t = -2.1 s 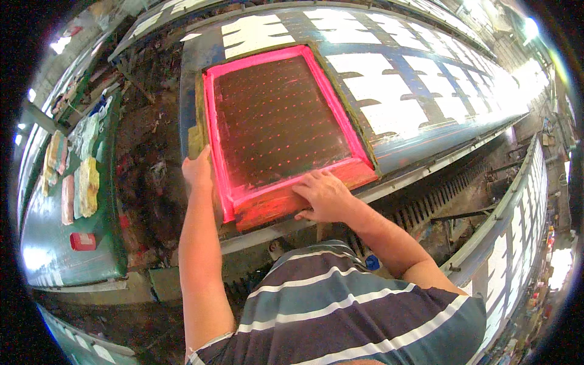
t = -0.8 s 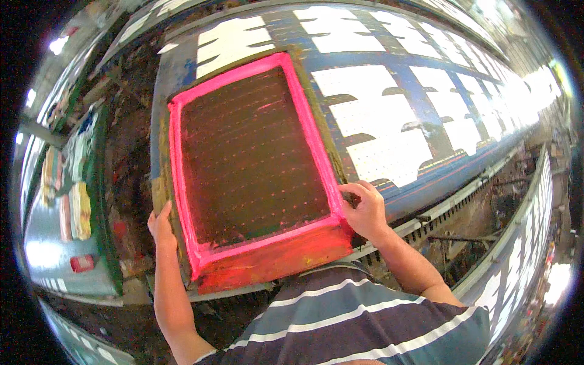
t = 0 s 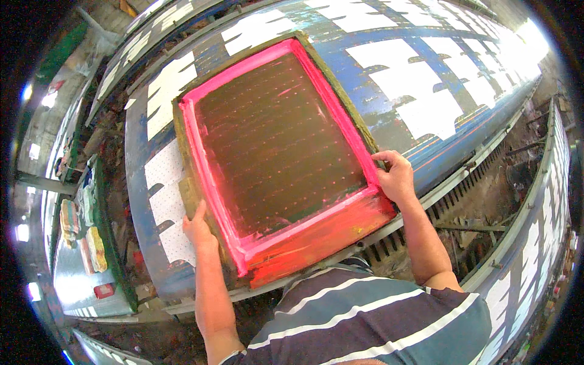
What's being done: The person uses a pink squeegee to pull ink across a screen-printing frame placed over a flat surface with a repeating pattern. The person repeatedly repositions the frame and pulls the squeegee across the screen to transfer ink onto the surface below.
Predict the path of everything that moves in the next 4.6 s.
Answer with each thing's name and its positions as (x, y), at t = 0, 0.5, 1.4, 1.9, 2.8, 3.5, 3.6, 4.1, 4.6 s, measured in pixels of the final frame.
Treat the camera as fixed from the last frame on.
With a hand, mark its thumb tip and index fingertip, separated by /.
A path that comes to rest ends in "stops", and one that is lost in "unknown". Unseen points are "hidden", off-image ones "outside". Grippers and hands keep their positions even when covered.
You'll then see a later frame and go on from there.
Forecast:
wooden screen-printing frame with pink border: (277, 151) (302, 140) (302, 145) (299, 153) (296, 143) (298, 147) (299, 147) (303, 145) (305, 141)
red-pink wooden squeegee: (324, 240) (349, 228) (343, 211) (343, 224) (274, 78) (276, 84) (284, 98) (338, 195) (352, 221)
left hand: (202, 201)/(193, 198) (224, 192)/(216, 188) (223, 179)/(221, 184) (224, 179)/(221, 180) (219, 196)/(215, 195) (218, 194)/(215, 195) (218, 192)/(216, 193) (225, 180)/(215, 182) (228, 182)/(219, 186)
right hand: (375, 167)/(374, 157) (401, 160)/(396, 150) (354, 213)/(339, 206) (355, 224)/(337, 216) (274, 78)/(265, 77) (281, 83)/(273, 84) (288, 97)/(279, 97) (342, 194)/(331, 190) (345, 244)/(342, 222)

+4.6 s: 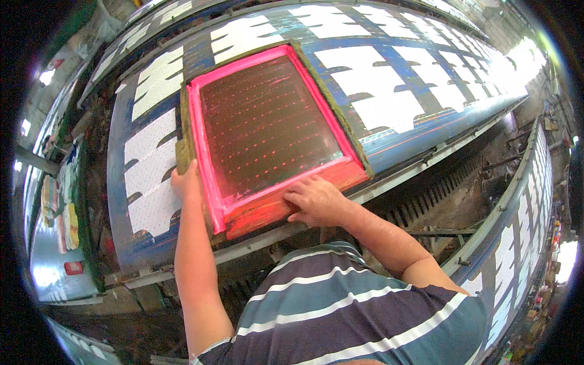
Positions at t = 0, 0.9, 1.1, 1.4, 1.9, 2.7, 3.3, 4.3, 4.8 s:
wooden screen-printing frame with pink border: (267, 130) (268, 127) (269, 125) (275, 118) (340, 95) (379, 88) (371, 92) (375, 95) (369, 93)
red-pink wooden squeegee: (297, 198) (297, 206) (298, 205) (305, 200) (374, 165) (411, 151) (412, 139) (376, 90) (343, 46)
left hand: (194, 161)/(186, 165) (188, 169)/(184, 171) (188, 169)/(186, 171) (185, 164)/(183, 163) (254, 125)/(245, 123) (316, 113)/(307, 115) (321, 111)/(309, 116) (317, 104)/(308, 109) (310, 115)/(304, 118)
right hand: (290, 220)/(289, 199) (348, 149)/(344, 130) (348, 145)/(345, 132) (356, 135)/(352, 124) (407, 118)/(403, 108) (433, 115)/(432, 105) (419, 141)/(409, 137) (378, 92)/(369, 88) (346, 47)/(335, 44)

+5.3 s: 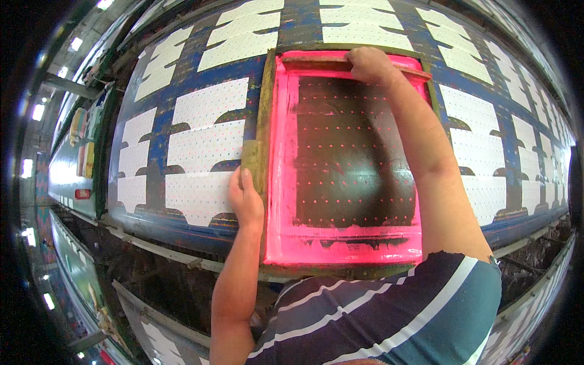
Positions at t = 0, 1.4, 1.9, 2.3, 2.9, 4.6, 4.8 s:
wooden screen-printing frame with pink border: (351, 153) (349, 155) (363, 160) (364, 161) (417, 156) (482, 169) (483, 170)
red-pink wooden squeegee: (356, 67) (361, 266) (350, 252) (357, 259) (409, 251) (487, 235) (484, 241)
left hand: (244, 170)/(247, 164) (254, 163)/(248, 161) (250, 162)/(245, 159) (251, 167)/(249, 163) (302, 154)/(296, 147) (439, 169)/(422, 159) (440, 165)/(420, 154)
right hand: (358, 66)/(350, 62) (375, 277)/(379, 260) (424, 226)/(434, 206) (433, 227)/(436, 211) (475, 212)/(476, 200) (492, 241)/(487, 232) (491, 247)/(485, 237)

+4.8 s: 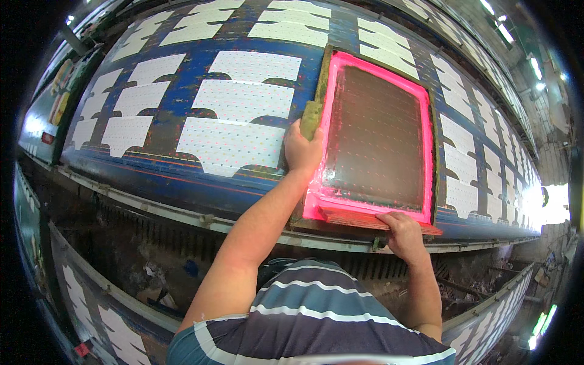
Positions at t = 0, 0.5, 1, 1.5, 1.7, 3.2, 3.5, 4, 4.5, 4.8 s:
wooden screen-printing frame with pink border: (377, 142) (375, 142) (362, 144) (367, 143) (368, 146) (354, 144) (376, 148) (387, 147) (435, 157) (452, 168)
red-pink wooden squeegee: (381, 221) (380, 165) (386, 84) (385, 77) (384, 101) (336, 220) (366, 225) (379, 227) (430, 226) (449, 232)
left hand: (319, 130)/(302, 121) (307, 127)/(298, 121) (292, 128)/(286, 128) (286, 131)/(282, 134) (289, 127)/(285, 131) (288, 126)/(281, 125) (291, 128)/(284, 126) (294, 126)/(289, 122) (381, 141)/(374, 135) (414, 159)/(408, 153)
right hand: (391, 230)/(380, 215) (385, 171)/(376, 157) (384, 87)/(375, 76) (384, 80)/(377, 73) (383, 102)/(378, 96) (425, 208)/(433, 195) (422, 205)/(428, 192) (439, 201)/(441, 193) (466, 205)/(467, 198) (476, 212)/(477, 205)

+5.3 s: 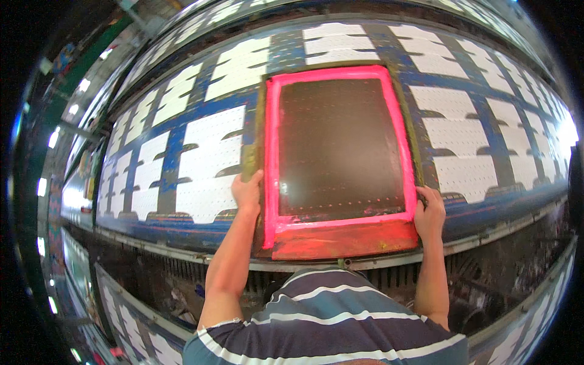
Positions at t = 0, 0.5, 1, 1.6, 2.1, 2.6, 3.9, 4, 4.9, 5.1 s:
red-pink wooden squeegee: (345, 242) (344, 230) (352, 235) (345, 167) (331, 89) (332, 85) (348, 242) stops
left hand: (261, 172)/(256, 171) (247, 176)/(241, 177) (263, 318)/(266, 315) (271, 299)/(267, 297) (284, 266)/(280, 267) (286, 267)/(281, 268) (331, 275)/(325, 277) (344, 267)/(338, 269) (257, 176)/(249, 170) (257, 174)/(252, 170)
right hand: (417, 201)/(418, 188) (364, 239)/(351, 228) (362, 240)/(349, 228) (351, 170)/(341, 163) (334, 93)/(326, 89) (333, 86)/(328, 83) (338, 262)/(343, 240) (350, 263)/(352, 246) (410, 203)/(416, 181) (414, 200)/(414, 180)

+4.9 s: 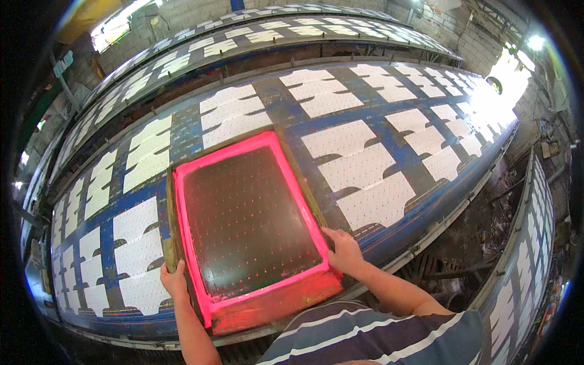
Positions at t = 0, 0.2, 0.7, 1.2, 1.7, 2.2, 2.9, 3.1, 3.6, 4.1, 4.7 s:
wooden screen-printing frame with pink border: (248, 225) (248, 225) (274, 206) (347, 183) (358, 178) (355, 177) (359, 182) (361, 183) (356, 183) (356, 180) (356, 186)
red-pink wooden squeegee: (277, 304) (277, 302) (309, 286) (386, 250) (395, 241) (398, 232) (399, 234) (392, 221) (350, 153) (327, 119) (357, 160)
left hand: (182, 262)/(174, 258) (182, 261)/(177, 258) (194, 245)/(189, 242) (282, 221)/(274, 218) (305, 211)/(295, 211) (309, 204)/(296, 205) (301, 204)/(290, 199) (300, 206)/(290, 202) (297, 214)/(287, 210) (295, 218)/(291, 216) (293, 213)/(289, 215)
right hand: (327, 250)/(325, 229) (329, 247)/(322, 229) (359, 221)/(352, 207) (417, 196)/(412, 181) (424, 191)/(420, 178) (418, 232)/(407, 227) (409, 233)/(397, 228) (398, 220)/(388, 215) (353, 154)/(345, 151) (330, 119)/(322, 117) (360, 161)/(353, 159)

